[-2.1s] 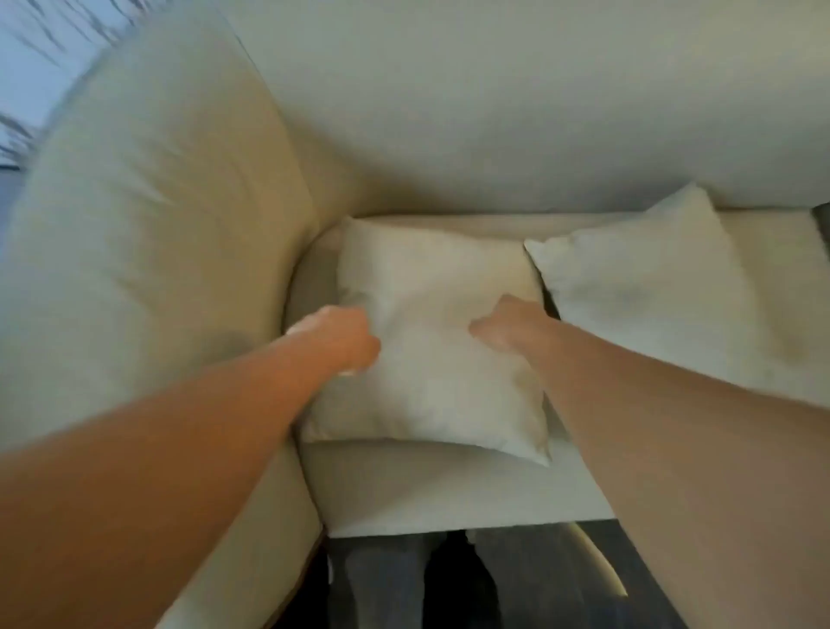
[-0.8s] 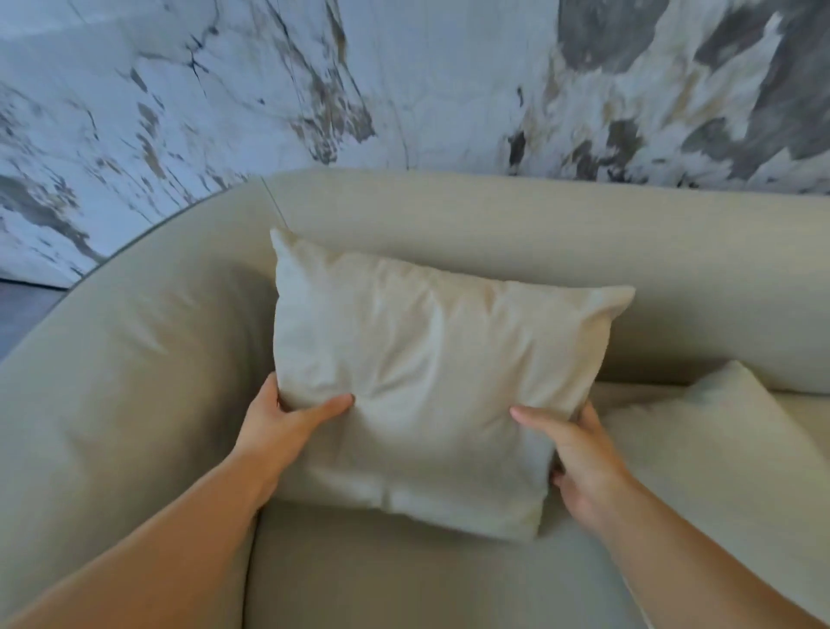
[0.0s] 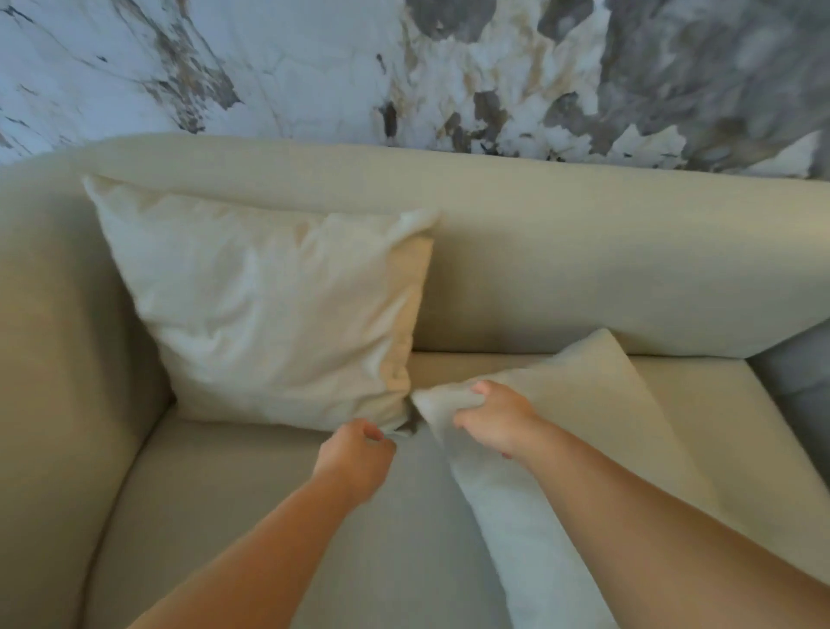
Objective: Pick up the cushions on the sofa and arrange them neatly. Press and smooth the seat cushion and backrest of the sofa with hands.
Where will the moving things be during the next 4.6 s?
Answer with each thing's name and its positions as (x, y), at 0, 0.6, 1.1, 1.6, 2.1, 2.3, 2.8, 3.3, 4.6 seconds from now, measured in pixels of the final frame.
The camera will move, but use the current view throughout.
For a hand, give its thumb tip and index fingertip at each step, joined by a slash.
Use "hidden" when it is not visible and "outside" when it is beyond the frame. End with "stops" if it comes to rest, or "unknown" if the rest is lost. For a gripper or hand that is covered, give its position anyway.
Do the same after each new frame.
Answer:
cream square cushion: (577, 473) (576, 478) (704, 338) (611, 252) stops
left hand: (387, 441)/(382, 435) (535, 460)/(474, 469) (689, 329)/(609, 302) (742, 378)/(734, 387) unknown
right hand: (453, 414)/(472, 381) (660, 454)/(653, 437) (801, 380)/(789, 353) outside outside/(766, 508) outside/(451, 513) outside outside outside

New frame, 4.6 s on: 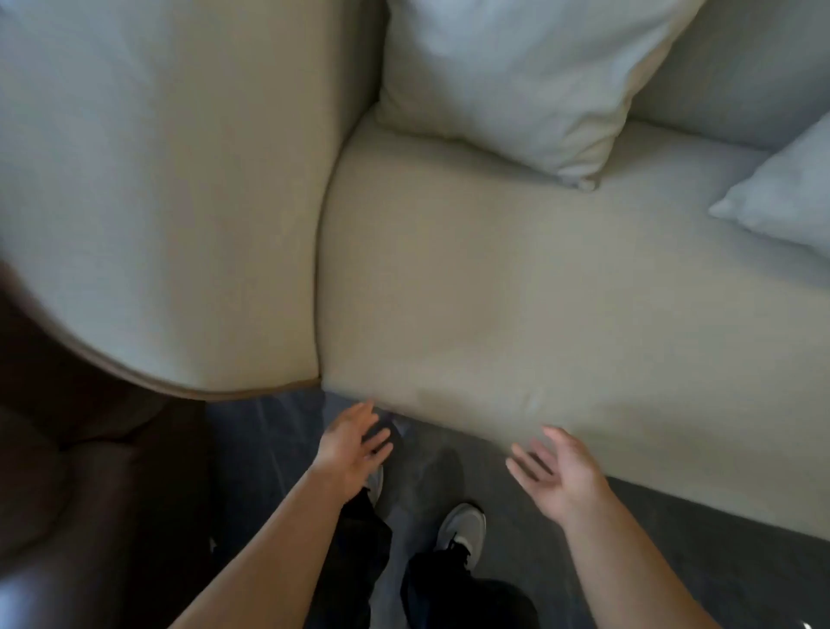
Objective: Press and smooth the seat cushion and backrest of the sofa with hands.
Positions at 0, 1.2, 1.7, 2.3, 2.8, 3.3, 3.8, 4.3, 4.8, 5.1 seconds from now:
curved cream sofa section: (571, 285) (571, 285) (571, 285) (571, 285) (571, 285) (570, 278) (606, 271) (617, 273) (633, 260) (646, 259)
left hand: (371, 410)/(374, 406) outside outside outside outside (122, 22)/(214, 32) (175, 16)/(260, 26) (194, 16)/(271, 18) outside/(234, 16) (169, 12)/(240, 27)
right hand: (535, 427)/(532, 435) outside/(93, 35) unknown

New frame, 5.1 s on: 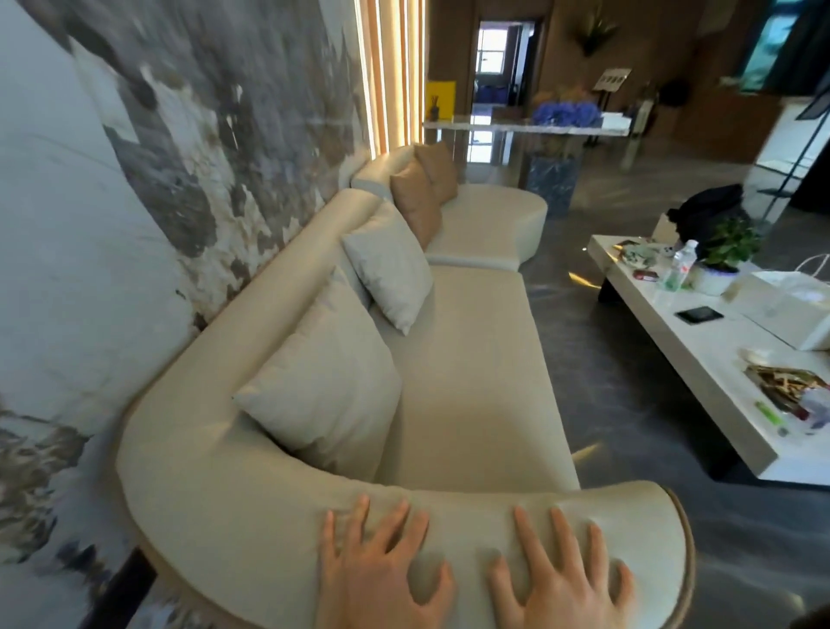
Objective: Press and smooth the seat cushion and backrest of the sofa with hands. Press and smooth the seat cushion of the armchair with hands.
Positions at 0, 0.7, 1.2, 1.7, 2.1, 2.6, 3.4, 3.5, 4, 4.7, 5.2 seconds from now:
curved cream sofa section: (441, 370) (448, 349) (451, 372) stops
left hand: (451, 601)/(439, 544) (441, 488)/(435, 460) (468, 500)/(435, 480) unknown
right hand: (491, 572)/(513, 524) (494, 474)/(515, 431) (552, 522)/(540, 490) unknown

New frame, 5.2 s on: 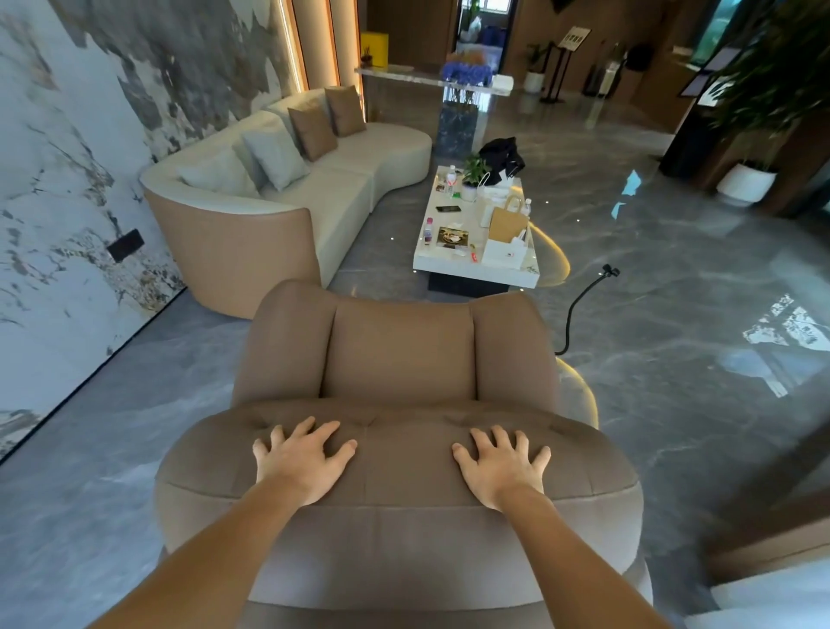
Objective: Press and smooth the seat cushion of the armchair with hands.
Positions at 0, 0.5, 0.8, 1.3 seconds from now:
left hand: (352, 439)/(337, 420) (334, 423)/(325, 405) (319, 413)/(313, 396) (299, 419)/(293, 398)
right hand: (459, 441)/(471, 431) (440, 431)/(455, 423) (423, 426)/(442, 420) (410, 427)/(429, 422)

